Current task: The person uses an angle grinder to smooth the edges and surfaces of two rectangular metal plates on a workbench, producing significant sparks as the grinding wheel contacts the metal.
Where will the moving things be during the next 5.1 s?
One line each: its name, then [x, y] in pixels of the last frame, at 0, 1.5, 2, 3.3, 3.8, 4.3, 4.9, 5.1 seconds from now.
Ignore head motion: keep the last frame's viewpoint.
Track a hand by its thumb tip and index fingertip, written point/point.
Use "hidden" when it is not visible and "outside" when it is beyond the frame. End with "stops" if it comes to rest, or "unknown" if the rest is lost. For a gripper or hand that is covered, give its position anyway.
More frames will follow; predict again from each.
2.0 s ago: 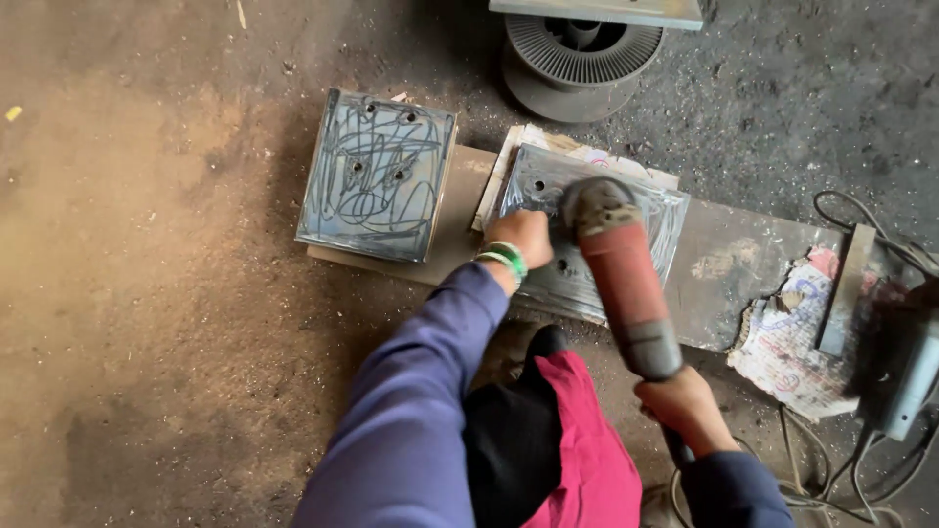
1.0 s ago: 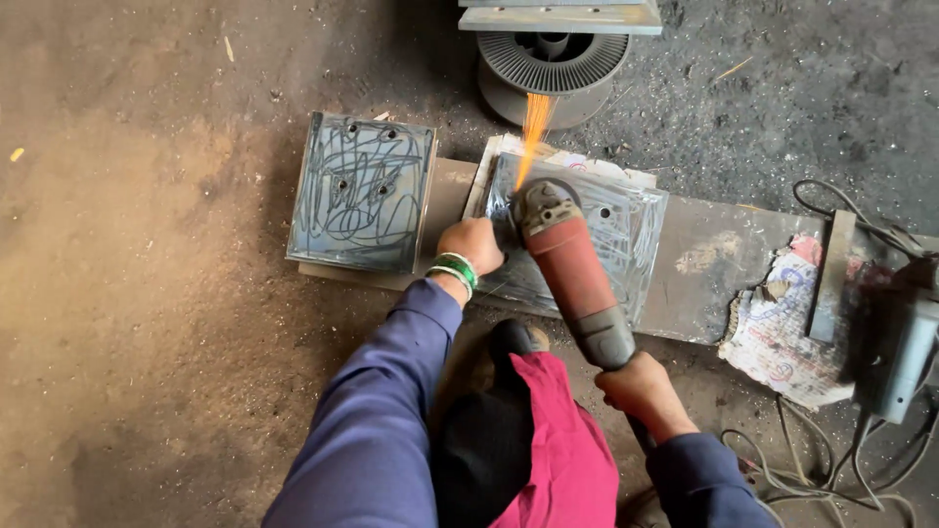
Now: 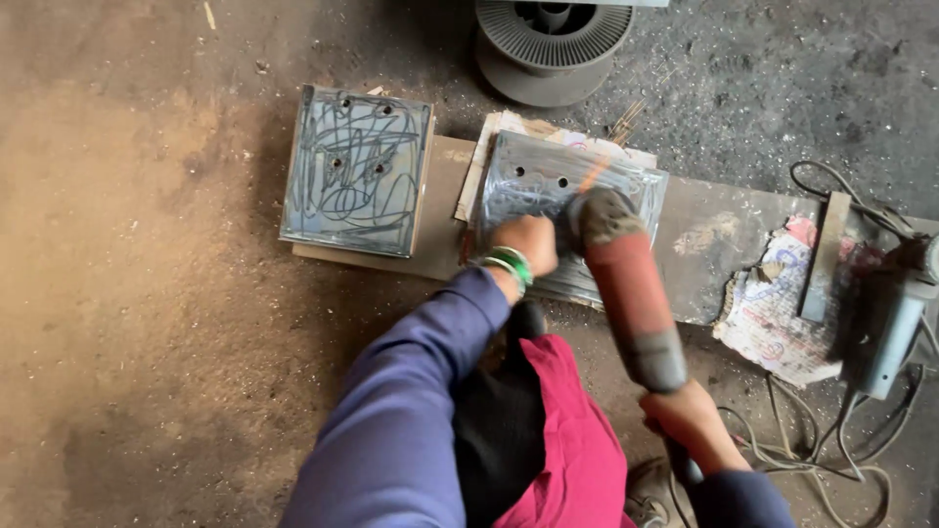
red and grey angle grinder: [632, 293] [641, 331] [576, 317] [582, 316] [613, 326] [564, 293] [585, 267] [594, 245]
left hand: [540, 249]/[539, 245] [551, 283]/[549, 278] [491, 294]/[488, 289] [490, 287]/[488, 285] [518, 287]/[515, 282] [469, 278]/[464, 276] [499, 274]/[486, 269] [503, 248]/[493, 244]
right hand: [647, 401]/[655, 406] [655, 435]/[664, 441] [611, 408]/[629, 411] [624, 405]/[622, 411] [634, 406]/[642, 408] [599, 379]/[622, 381] [647, 342]/[666, 334] [653, 325]/[672, 325]

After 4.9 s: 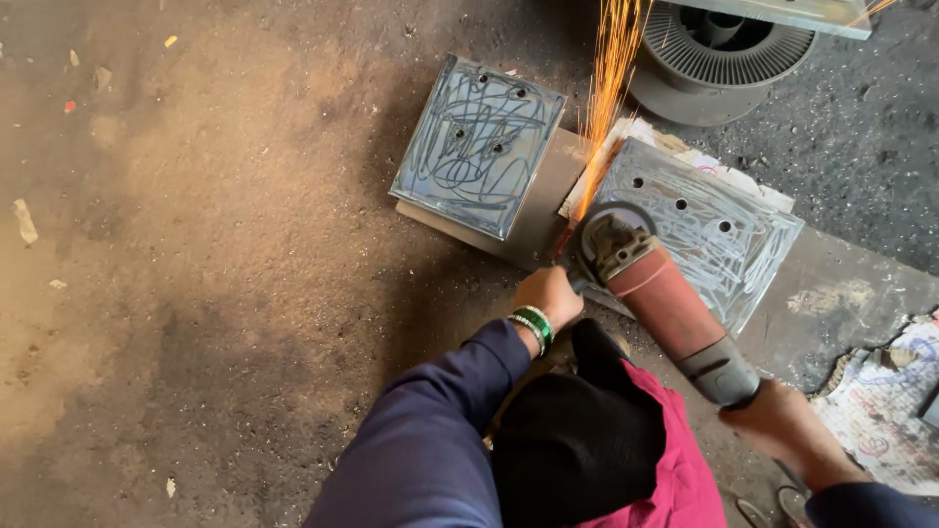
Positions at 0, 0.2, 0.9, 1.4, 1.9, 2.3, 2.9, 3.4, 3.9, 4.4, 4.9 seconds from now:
red and grey angle grinder: [673, 312] [689, 292] [735, 356] [760, 298] [756, 280] [832, 314] [735, 257] [862, 350] [856, 340] [881, 347] [890, 349]
left hand: [577, 296]/[564, 288] [588, 272]/[578, 265] [631, 298]/[627, 293] [659, 237]/[655, 233] [656, 221]/[654, 217] [720, 245]/[717, 238] [640, 214]/[636, 207] [756, 264]/[755, 258] [747, 257]/[744, 251] [768, 268]/[765, 260] [776, 265]/[773, 257]
right hand: [726, 413]/[751, 410] [738, 396]/[761, 402] [744, 474]/[758, 488] [766, 412]/[780, 428] [757, 392]/[767, 405] [824, 438]/[836, 452] [754, 371]/[762, 385] [844, 478]/[857, 493] [832, 464]/[842, 478] [864, 476]/[877, 492] [872, 473]/[883, 488]

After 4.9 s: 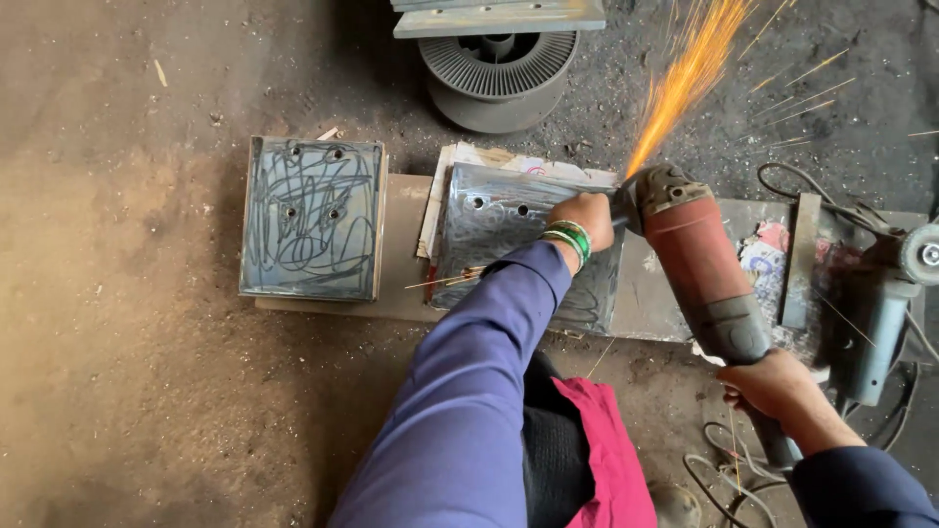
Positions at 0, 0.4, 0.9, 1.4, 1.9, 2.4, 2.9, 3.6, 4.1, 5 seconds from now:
red and grey angle grinder: [698, 267] [704, 272] [667, 250] [636, 242] [632, 250] [636, 245] [600, 232] [626, 249] [595, 237] [529, 233]
left hand: [596, 225]/[594, 218] [603, 227]/[601, 220] [568, 219]/[566, 212] [534, 214]/[532, 207] [530, 218]/[531, 212] [534, 218]/[534, 212] [501, 213]/[500, 206] [522, 219]/[524, 213] [488, 214]/[488, 207] [434, 224]/[433, 218]
right hand: [721, 374]/[733, 382] [725, 384]/[737, 390] [700, 357]/[712, 364] [669, 344]/[682, 355] [665, 353]/[680, 365] [673, 352]/[686, 363] [638, 332]/[650, 343] [663, 353]/[674, 362] [637, 333]/[650, 341] [581, 323]/[591, 333]

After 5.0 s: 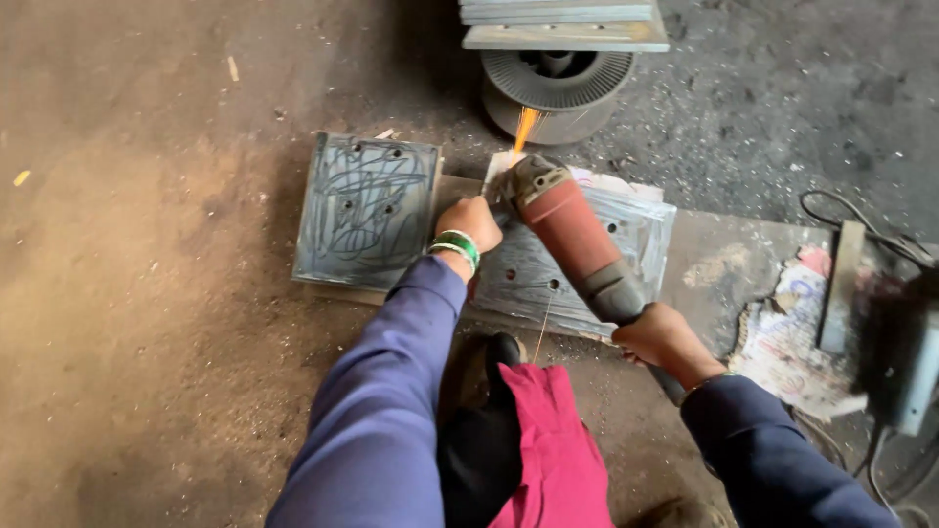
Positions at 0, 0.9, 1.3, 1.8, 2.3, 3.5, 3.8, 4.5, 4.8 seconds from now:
red and grey angle grinder: [578, 243] [708, 320] [697, 443] [703, 385] [690, 364] [698, 463] [718, 363] [712, 347] [707, 357]
left hand: [485, 226]/[483, 220] [623, 253]/[622, 247] [619, 347]/[619, 342] [623, 305]/[624, 301] [611, 287]/[611, 284] [617, 367]/[616, 363] [639, 281]/[641, 276] [633, 270]/[634, 265] [625, 283]/[625, 276]
right hand: [621, 336]/[630, 347] [699, 428]/[706, 440] outside [687, 502]/[694, 515] [674, 474]/[679, 485] outside [691, 468]/[697, 478] [691, 454]/[697, 465] [696, 471]/[705, 483]

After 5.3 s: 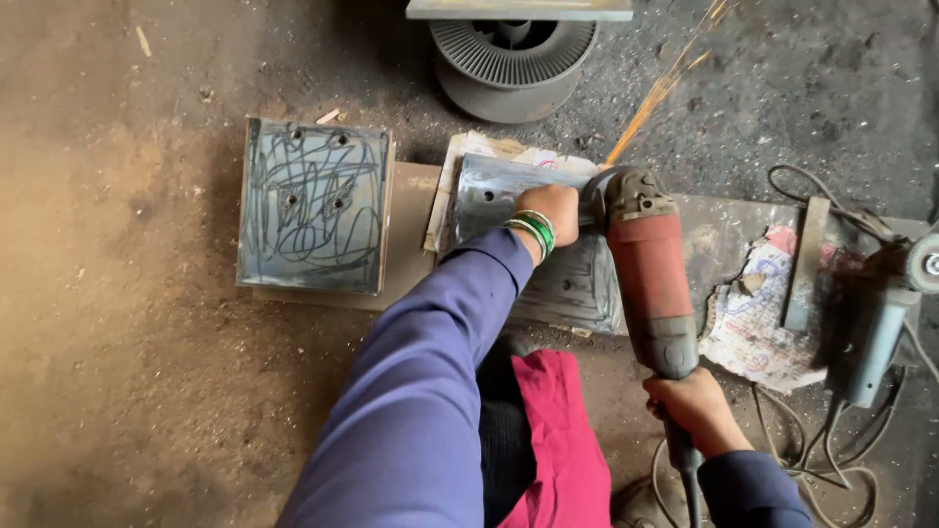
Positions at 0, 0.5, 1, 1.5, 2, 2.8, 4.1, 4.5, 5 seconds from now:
red and grey angle grinder: [650, 279] [640, 271] [608, 352] [555, 300] [602, 258] [577, 263] [593, 264] [626, 282] [559, 294]
left hand: [563, 221]/[563, 215] [553, 210]/[554, 204] [511, 295]/[512, 289] [463, 265]/[463, 260] [505, 211]/[507, 208] [478, 227]/[477, 223] [503, 220]/[502, 214] [535, 228]/[535, 223] [467, 255]/[464, 250]
right hand: [651, 383]/[657, 392] [638, 370]/[643, 378] [612, 454]/[621, 455] [589, 405]/[598, 413] [622, 361]/[631, 370] [602, 368]/[612, 375] [607, 364]/[614, 371] [630, 385]/[637, 394] [580, 391]/[586, 397]

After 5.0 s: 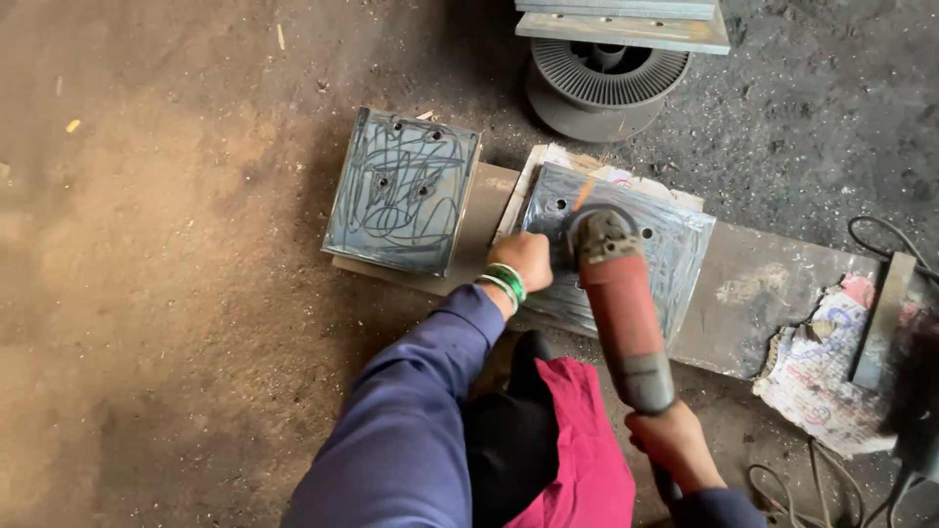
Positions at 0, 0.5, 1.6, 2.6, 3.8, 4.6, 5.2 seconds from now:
red and grey angle grinder: [624, 315] [636, 340] [644, 371] [604, 365] [671, 354] [631, 336] [624, 323]
left hand: [536, 264]/[534, 260] [545, 286]/[545, 280] [559, 326]/[554, 320] [530, 325]/[520, 317] [591, 300]/[585, 296] [566, 296]/[555, 285] [549, 280]/[541, 274]
right hand: [634, 420]/[640, 429] [647, 418]/[654, 428] [649, 394]/[655, 400] [626, 470]/[634, 469] [676, 468]/[687, 473] [644, 446]/[654, 446] [640, 436]/[649, 434]

